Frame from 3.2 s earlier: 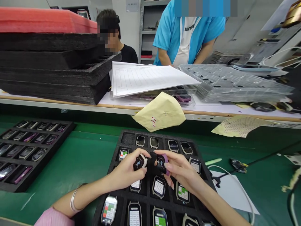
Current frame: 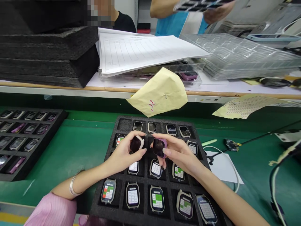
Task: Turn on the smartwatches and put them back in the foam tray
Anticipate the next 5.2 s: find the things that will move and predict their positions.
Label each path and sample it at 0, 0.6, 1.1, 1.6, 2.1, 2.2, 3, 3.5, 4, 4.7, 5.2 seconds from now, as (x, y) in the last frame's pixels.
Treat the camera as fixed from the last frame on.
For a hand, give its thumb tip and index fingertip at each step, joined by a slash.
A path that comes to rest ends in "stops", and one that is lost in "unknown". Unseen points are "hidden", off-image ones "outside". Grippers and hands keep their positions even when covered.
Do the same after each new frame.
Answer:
cream smartwatch: (137, 144) (137, 146) (137, 149) (137, 147) (136, 146) (136, 147) (136, 141) (140, 143) (140, 143) (132, 134) (125, 122)
purple smartwatch: (159, 148) (161, 148) (161, 149) (162, 148) (162, 148) (162, 148) (158, 145) (161, 145) (161, 146) (155, 140) (154, 144)
left hand: (145, 149)/(146, 136) (143, 151)/(147, 138) (142, 153)/(147, 141) (142, 151)/(146, 138) (141, 150)/(145, 137) (141, 150)/(146, 139) (145, 146)/(143, 133) (142, 147)/(145, 134) (145, 144)/(146, 135) (136, 131)/(137, 127) (129, 123)/(129, 118)
right hand: (164, 149)/(153, 134) (164, 150)/(154, 137) (163, 151)/(153, 136) (163, 150)/(154, 137) (164, 150)/(155, 137) (164, 149)/(155, 137) (160, 144)/(151, 132) (161, 144)/(154, 132) (159, 145)/(154, 133) (150, 140)/(147, 127) (150, 127)/(150, 126)

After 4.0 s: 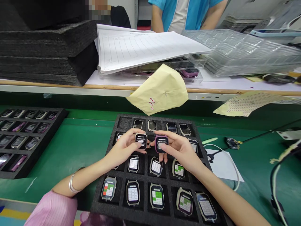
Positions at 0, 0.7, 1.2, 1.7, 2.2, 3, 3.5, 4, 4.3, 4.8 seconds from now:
cream smartwatch: (141, 141) (132, 132) (125, 121) (123, 123) stops
purple smartwatch: (162, 144) (155, 138) (155, 142) stops
cream smartwatch: (138, 124) (138, 124) (138, 124) (138, 126) (148, 127) (147, 136) (146, 138) stops
cream smartwatch: (152, 126) (152, 126) (152, 126) (163, 126) (165, 135) (167, 137) stops
left hand: (145, 142)/(146, 133) (136, 129)/(137, 125) (129, 121)/(129, 116) (141, 122)/(139, 124) (147, 128)/(143, 125) (151, 138)/(150, 125) (149, 140)/(153, 127) stops
right hand: (159, 143)/(155, 131) (151, 138)/(147, 126) (150, 125)/(150, 124) (156, 125)/(156, 126) (172, 139)/(157, 120) (172, 136)/(159, 124) (169, 138)/(158, 125) stops

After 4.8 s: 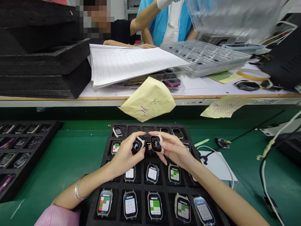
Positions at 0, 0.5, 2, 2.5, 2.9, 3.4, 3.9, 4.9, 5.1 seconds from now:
cream smartwatch: (137, 145) (136, 143) (139, 142) (137, 141) (133, 138) (135, 127) (141, 132) (141, 143) (142, 146)
cream smartwatch: (157, 143) (157, 143) (158, 142) (156, 142) (149, 130) (149, 132) stops
cream smartwatch: (178, 133) (178, 133) (178, 133) (178, 133) (178, 133) (178, 133) (178, 129) (162, 143) (161, 145)
left hand: (142, 147)/(145, 134) (141, 145)/(144, 133) (140, 145)/(143, 132) (142, 140)/(142, 131) (138, 135)/(138, 129) (138, 134)/(139, 123) (149, 138)/(146, 127) (146, 145)/(148, 140) (146, 148)/(149, 142)
right hand: (160, 143)/(150, 133) (161, 143)/(151, 132) (158, 142)/(151, 128) (154, 154)/(150, 128) (148, 137)/(145, 125) (174, 130)/(175, 132) (176, 127)/(177, 129) (166, 142)/(156, 131) (165, 144)/(155, 133)

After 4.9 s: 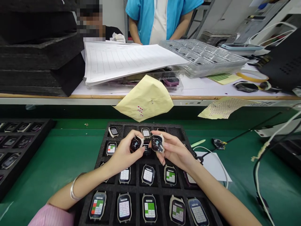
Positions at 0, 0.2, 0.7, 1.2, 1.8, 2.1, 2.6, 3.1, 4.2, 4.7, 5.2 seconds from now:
left hand: (142, 146)/(144, 141) (142, 149)/(145, 143) (141, 147)/(143, 142) (141, 147)/(143, 141) (142, 148)/(143, 142) (142, 149)/(144, 142) (141, 147)/(142, 141) (140, 141)/(143, 132) (142, 149)/(143, 138) (142, 150)/(146, 140) (143, 152)/(146, 141)
right hand: (162, 144)/(153, 132) (161, 146)/(152, 133) (163, 147)/(152, 134) (162, 147)/(152, 134) (161, 147)/(152, 134) (161, 147)/(152, 134) (162, 148)/(152, 136) (157, 142)/(153, 133) (161, 149)/(154, 134) (162, 151)/(153, 138) (162, 152)/(152, 138)

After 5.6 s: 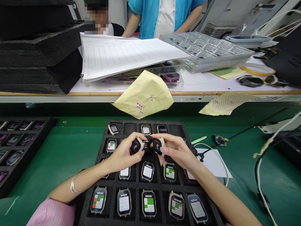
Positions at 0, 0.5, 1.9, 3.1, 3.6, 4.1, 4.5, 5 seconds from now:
left hand: (142, 151)/(146, 141) (143, 150)/(146, 139) (143, 143)/(143, 131) (142, 146)/(142, 137) (141, 147)/(143, 136) stops
right hand: (161, 148)/(151, 135) (162, 150)/(151, 137) (158, 140)/(151, 132) (161, 145)/(153, 134) (161, 146)/(152, 133) (160, 148)/(151, 136) stops

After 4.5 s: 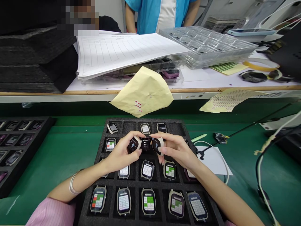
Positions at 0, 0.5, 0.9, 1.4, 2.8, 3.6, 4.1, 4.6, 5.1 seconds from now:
cream smartwatch: (134, 144) (134, 144) (134, 144) (133, 144) (139, 140) (134, 143) (134, 139) (136, 146) (134, 147)
left hand: (140, 148)/(144, 138) (141, 148)/(144, 137) (139, 148)/(143, 137) (138, 148)/(142, 139) (139, 142)/(144, 129) (140, 146)/(142, 137) (139, 143)/(143, 134) (141, 149)/(145, 140) (140, 149)/(144, 140)
right hand: (159, 148)/(150, 135) (158, 148)/(150, 135) (158, 148)/(150, 135) (159, 147)/(151, 136) (159, 139)/(153, 130) (160, 146)/(153, 136) (160, 143)/(153, 132) (160, 146)/(152, 136) (159, 150)/(151, 139)

